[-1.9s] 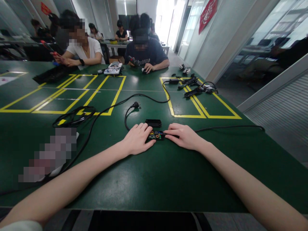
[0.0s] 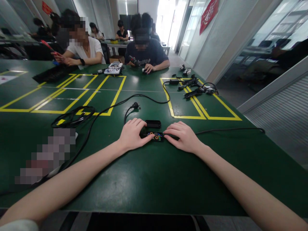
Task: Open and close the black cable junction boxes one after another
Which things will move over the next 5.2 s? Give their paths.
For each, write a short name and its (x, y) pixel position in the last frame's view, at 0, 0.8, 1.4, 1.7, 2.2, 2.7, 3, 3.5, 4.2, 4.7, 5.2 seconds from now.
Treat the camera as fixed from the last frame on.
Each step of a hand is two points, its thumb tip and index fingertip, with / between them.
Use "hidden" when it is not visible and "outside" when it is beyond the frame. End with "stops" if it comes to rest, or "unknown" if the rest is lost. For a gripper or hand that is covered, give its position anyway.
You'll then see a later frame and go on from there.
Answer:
black junction box lid: (153, 124) (155, 127) (155, 130) (155, 129) (155, 130) (155, 134) stops
left hand: (154, 136)/(147, 129) (155, 142)/(152, 130) (155, 142)/(152, 123) (155, 142)/(152, 125) (155, 142)/(151, 129) (154, 142)/(151, 134) (155, 142)/(152, 136) (156, 141)/(152, 135) (154, 140)/(154, 134) (155, 141)/(155, 133) (157, 142)/(156, 132)
right hand: (165, 135)/(163, 135) (163, 131)/(159, 126) (163, 132)/(158, 125) (162, 131)/(160, 126) (162, 133)/(160, 128) (165, 137)/(157, 133) (165, 138)/(157, 134) (160, 142)/(154, 132) (158, 141)/(155, 135) stops

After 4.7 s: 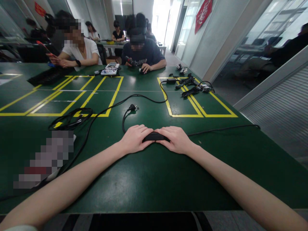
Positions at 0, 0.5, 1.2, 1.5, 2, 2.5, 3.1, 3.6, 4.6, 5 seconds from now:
black junction box lid: (155, 135) (155, 135) (152, 132) (153, 131) (153, 132) (153, 133) (154, 133) (161, 133) (161, 139) (169, 122)
black junction box base: (155, 139) (155, 138) (153, 136) (154, 135) (153, 136) (153, 137) (155, 137) (162, 138) (161, 144) (169, 127)
left hand: (154, 140)/(153, 133) (155, 141)/(154, 131) (153, 132)/(153, 133) (154, 136)/(153, 131) (155, 139)/(153, 132) (155, 139)/(153, 132) (155, 138)/(153, 132) (153, 137)/(160, 131) (158, 145)/(158, 136) (154, 138)/(162, 130)
right hand: (156, 141)/(153, 134) (156, 141)/(154, 134) (162, 135)/(154, 131) (158, 137)/(155, 128) (158, 137)/(156, 132) (158, 138)/(154, 131) (158, 138)/(154, 132) (161, 128)/(165, 129) (163, 149)/(160, 139) (172, 127)/(174, 123)

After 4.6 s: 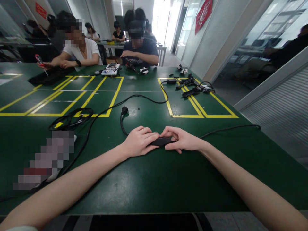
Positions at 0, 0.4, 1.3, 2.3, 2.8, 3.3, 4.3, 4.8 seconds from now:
black junction box lid: (162, 140) (170, 122) (205, 111) (218, 110) (222, 113) (219, 114) hidden hidden
black junction box base: (162, 144) (170, 128) (204, 114) (211, 115) (212, 115) (208, 114) stops
left hand: (159, 146)/(159, 137) (154, 138)/(163, 131) (155, 138)/(159, 135) (155, 139)/(159, 136) (155, 139)/(158, 136) (155, 140)/(156, 139) stops
right hand: (164, 149)/(161, 139) (173, 128)/(175, 124) (204, 114)/(207, 113) (221, 110)/(217, 112) (211, 114)/(226, 105) (209, 114)/(214, 112) (208, 116)/(216, 114) (207, 115)/(217, 113)

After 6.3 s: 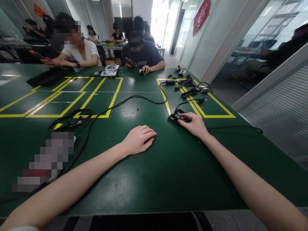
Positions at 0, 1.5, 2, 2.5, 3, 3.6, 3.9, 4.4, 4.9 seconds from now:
black junction box lid: (182, 114) (153, 126) stops
black junction box base: (173, 120) (155, 147) (154, 146) (154, 146) (154, 146) (154, 145) (155, 140) stops
circuit board with black power cable: (178, 117) (155, 135) (155, 134) (154, 135) (154, 135) (154, 133) stops
left hand: (154, 139)/(157, 137) (158, 147)/(158, 129) (156, 142)/(153, 131) (147, 133)/(148, 133) (147, 132)/(147, 135) (147, 130)/(147, 133) (147, 130)/(147, 133) stops
right hand: (178, 121)/(178, 117) (160, 138)/(156, 134) (159, 135)/(156, 132) (158, 137)/(155, 132) (158, 136)/(157, 133) (160, 140)/(153, 130) (162, 139)/(155, 136) (159, 145)/(158, 137) (165, 132)/(160, 129)

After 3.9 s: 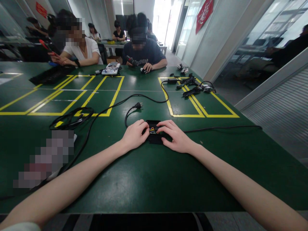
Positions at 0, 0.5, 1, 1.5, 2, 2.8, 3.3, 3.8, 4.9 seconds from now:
circuit board with black power cable: (154, 130) (154, 130) (154, 129) (155, 128) (155, 129) (155, 136) stops
left hand: (148, 129)/(148, 131) (148, 129)/(148, 131) (148, 127)/(148, 129) (144, 124)/(145, 128) (142, 121)/(140, 130) (147, 125)/(140, 135) (147, 127)/(142, 136) (148, 128)/(142, 136) (146, 127)/(149, 126)
right hand: (162, 138)/(156, 135) (160, 144)/(159, 136) (166, 131)/(161, 128) (166, 128)/(165, 129) (166, 129)/(165, 130) (167, 133)/(167, 135) (167, 136)/(165, 136) (162, 143)/(168, 140) (163, 128)/(157, 124)

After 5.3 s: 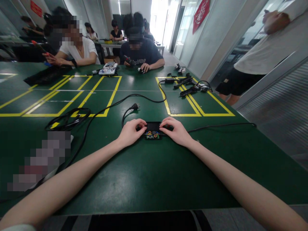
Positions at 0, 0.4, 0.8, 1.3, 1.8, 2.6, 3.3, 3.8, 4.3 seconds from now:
black junction box lid: (153, 126) (153, 125) (153, 127) (154, 128) (154, 130) (153, 134) (155, 137) stops
left hand: (145, 128)/(146, 126) (146, 127)/(147, 122) (146, 128)/(147, 123) (145, 125)/(148, 124) (144, 122)/(148, 126) (152, 142)/(150, 134) (149, 142)/(152, 134) (151, 140)/(150, 136) (153, 140)/(154, 134)
right hand: (160, 128)/(159, 129) (160, 128)/(159, 120) (160, 129)/(157, 123) (161, 126)/(158, 124) (163, 123)/(159, 127) (161, 133)/(158, 134) (157, 142)/(152, 134) stops

